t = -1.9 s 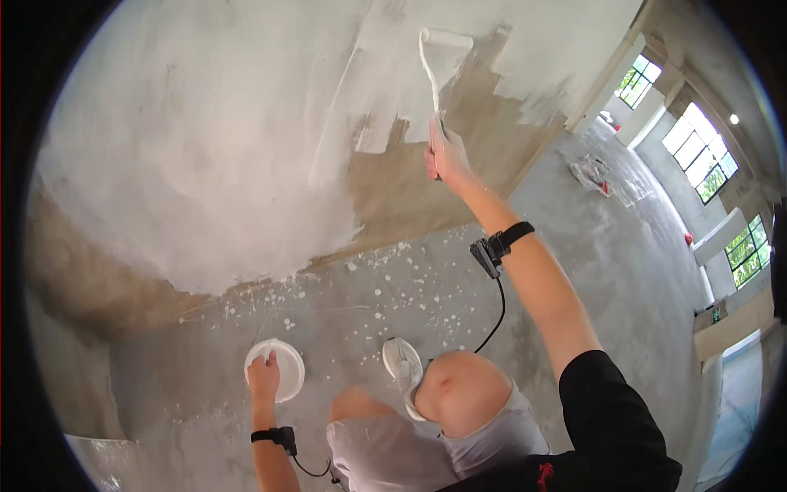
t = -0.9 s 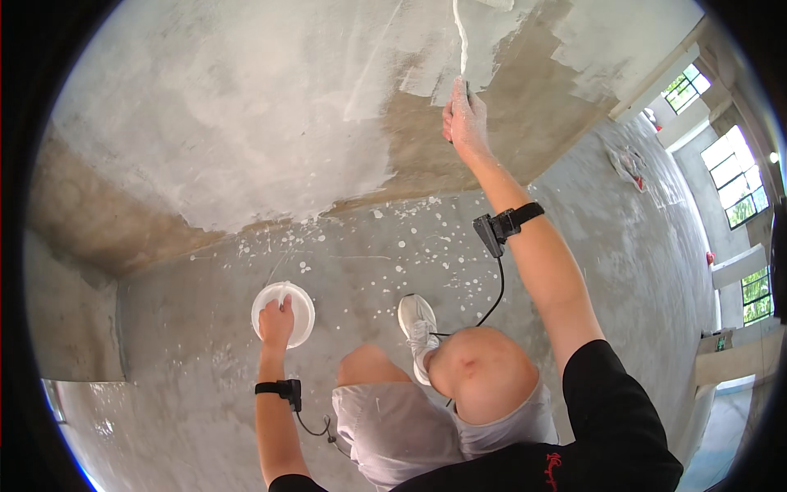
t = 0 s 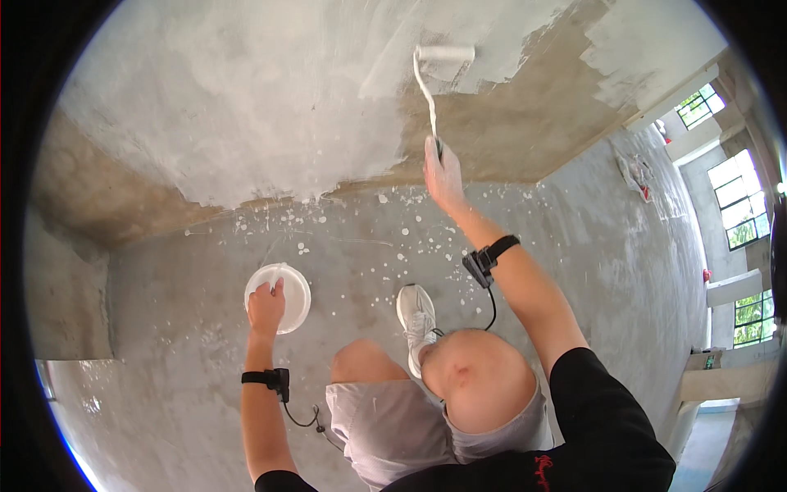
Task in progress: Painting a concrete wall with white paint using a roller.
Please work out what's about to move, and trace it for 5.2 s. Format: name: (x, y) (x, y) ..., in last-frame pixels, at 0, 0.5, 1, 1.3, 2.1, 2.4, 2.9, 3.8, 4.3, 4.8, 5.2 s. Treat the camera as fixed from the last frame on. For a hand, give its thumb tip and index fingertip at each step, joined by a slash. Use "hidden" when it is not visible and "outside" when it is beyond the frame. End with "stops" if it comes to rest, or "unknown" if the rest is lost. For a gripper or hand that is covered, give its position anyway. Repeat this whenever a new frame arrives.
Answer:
small paint roller: (430, 101) (420, 61) (407, 118) (392, 61) (464, 78) (491, 14) (441, 137) (422, 144) (436, 62) (412, 155) (442, 76)
right hand: (431, 142)/(430, 162) (416, 105)/(417, 128) (413, 160)/(413, 174) (402, 103)/(395, 127) (470, 119)/(455, 142) (495, 55)/(477, 82) (452, 170)/(443, 194) (432, 176)/(425, 201) (441, 104)/(427, 131) (421, 182)/(416, 207) (450, 116)/(437, 145)

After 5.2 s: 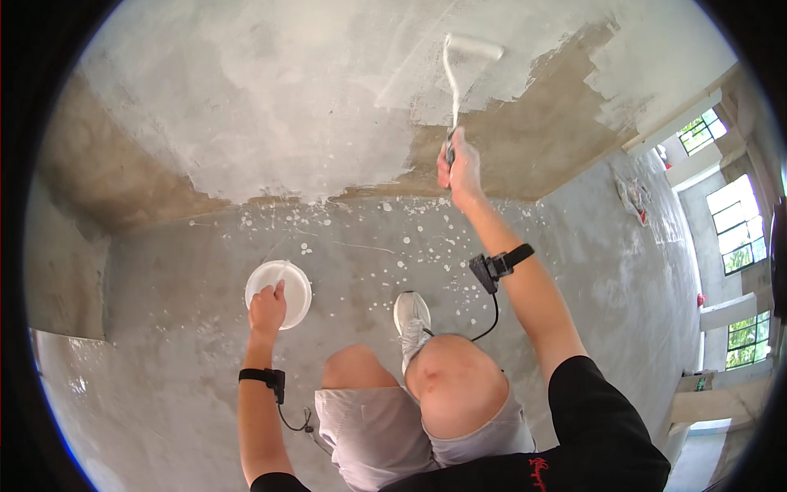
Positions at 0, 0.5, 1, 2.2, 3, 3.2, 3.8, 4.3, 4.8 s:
small paint roller: (455, 91) (418, 160) (488, 102) (427, 168) (425, 138) (413, 184) (443, 172) (460, 172) (442, 191)
right hand: (460, 129)/(446, 156) (424, 188)/(418, 215) (490, 137)/(474, 161) (434, 195)/(426, 217) (431, 170)/(421, 195) (421, 208)/(414, 230) (457, 189)/(450, 211) (474, 191)/(470, 215) (457, 204)/(455, 225)

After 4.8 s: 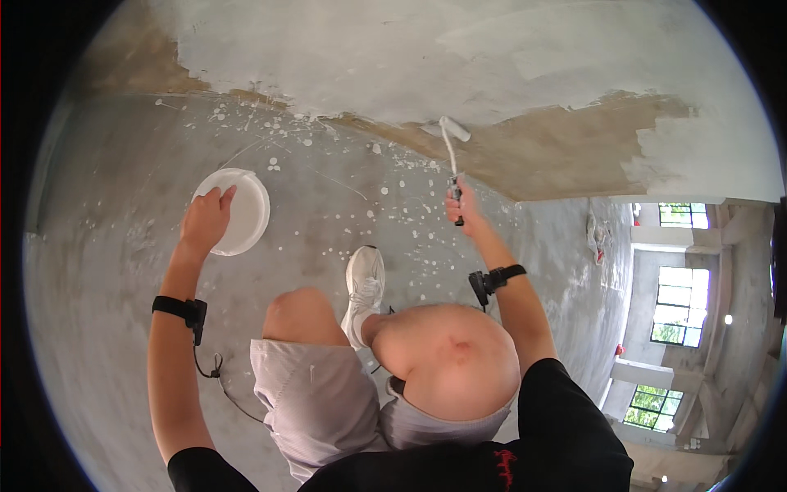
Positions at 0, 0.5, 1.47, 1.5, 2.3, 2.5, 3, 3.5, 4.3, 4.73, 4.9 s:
small paint roller: (451, 155) (603, 119) (608, 140) (617, 135) (509, 148) (472, 163) (341, 221) (294, 258) (278, 253) stops
white paint bucket: (231, 212) (238, 207) (241, 208) (240, 209) (240, 208) (242, 211) (235, 211) (240, 236) (243, 247) stops
left hand: (232, 188)/(219, 205) (250, 180)/(237, 197) (249, 181)/(234, 196) (248, 181)/(233, 195) (238, 184)/(223, 198) (246, 189)/(229, 203) (236, 194)/(223, 203) (246, 212)/(243, 230) (237, 228)/(240, 250) stops
right hand: (461, 175)/(450, 195) (603, 152)/(581, 172) (602, 167)/(579, 184) (611, 164)/(587, 181) (505, 172)/(485, 192) (473, 186)/(459, 206) (388, 247)/(392, 264) (334, 259)/(353, 263) (310, 260)/(310, 251) stops

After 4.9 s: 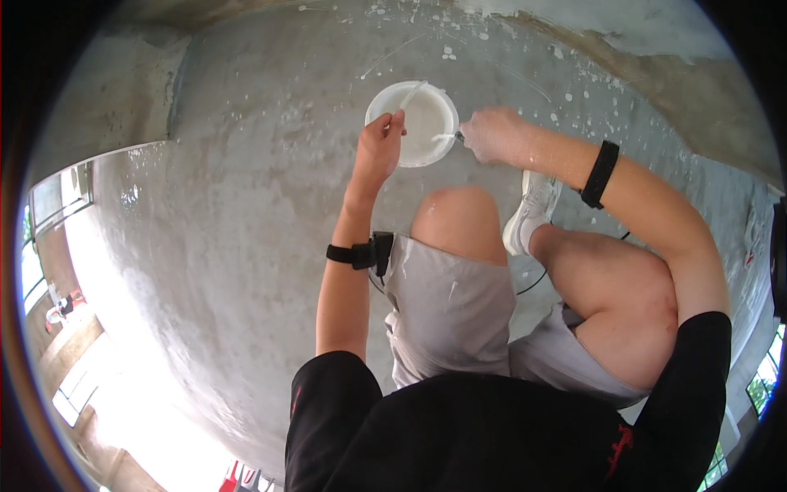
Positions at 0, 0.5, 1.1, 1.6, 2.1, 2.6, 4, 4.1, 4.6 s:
left hand: (401, 111)/(402, 133) (401, 112)/(401, 133) (411, 114)/(398, 120) (491, 161)/(455, 91) (475, 130)/(455, 90) (477, 97)/(480, 103) (375, 103)/(371, 113) (380, 102)/(381, 112) (383, 101)/(387, 109)
right hand: (487, 148)/(484, 144) (487, 147)/(482, 143) (448, 149)/(457, 134) (440, 138)/(446, 135) (439, 142)/(445, 136) (443, 143)/(441, 133) (468, 145)/(469, 133) (467, 146)/(478, 140) (484, 144)/(507, 141)

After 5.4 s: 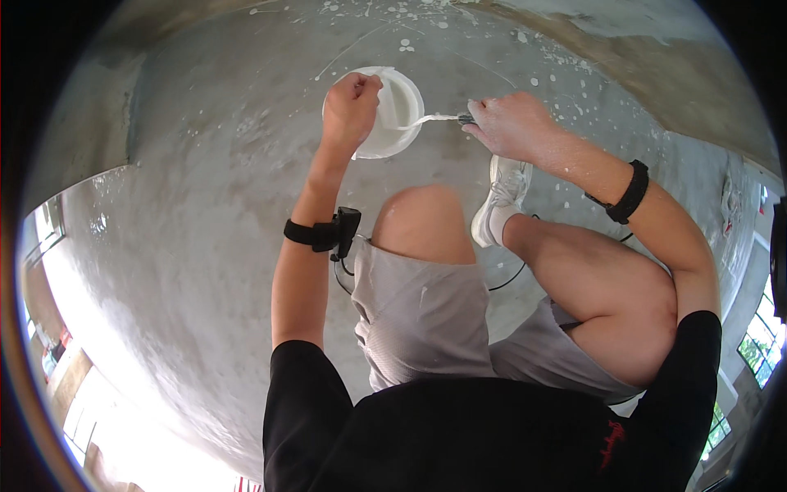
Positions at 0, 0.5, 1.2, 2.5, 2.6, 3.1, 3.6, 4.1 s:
small paint roller: (437, 118) (430, 110) (448, 93) (582, 66) (603, 71) (666, 25) (613, 37) (613, 38)
white paint bucket: (375, 113) (374, 87) (377, 89) (374, 87) stops
left hand: (377, 81)/(376, 90) (380, 63)/(376, 71) (364, 59)/(365, 67) (371, 63)/(371, 73) (371, 63)/(370, 73) (367, 71)/(365, 79) (364, 69)/(362, 77) (369, 74)/(366, 83)
right hand: (474, 128)/(490, 117) (470, 121)/(494, 123) (489, 101)/(497, 130) (598, 112)/(600, 128) (610, 116)/(607, 131) (655, 69)/(650, 81) (603, 71)/(596, 81) (606, 74)/(600, 88)

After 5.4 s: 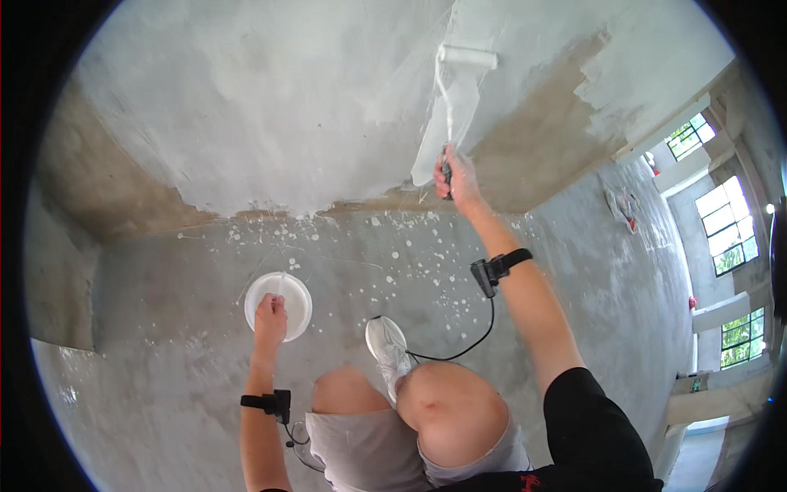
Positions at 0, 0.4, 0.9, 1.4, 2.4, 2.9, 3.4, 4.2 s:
small paint roller: (448, 107) (415, 196) (436, 214) (614, 304) (459, 245) (415, 234) (436, 206) (415, 210)
left hand: (282, 298)/(282, 305) (277, 301)/(278, 308) (273, 303)/(278, 312) (287, 298)/(291, 304) (257, 312)/(251, 312) (265, 311)/(258, 314) (276, 301)/(268, 308) (267, 302)/(264, 305)
right hand: (453, 144)/(443, 165) (420, 220)/(416, 241) (448, 236)/(445, 255) (624, 331)/(624, 353) (480, 264)/(484, 279) (428, 259)/(432, 273) (451, 227)/(452, 249) (428, 222)/(430, 241)

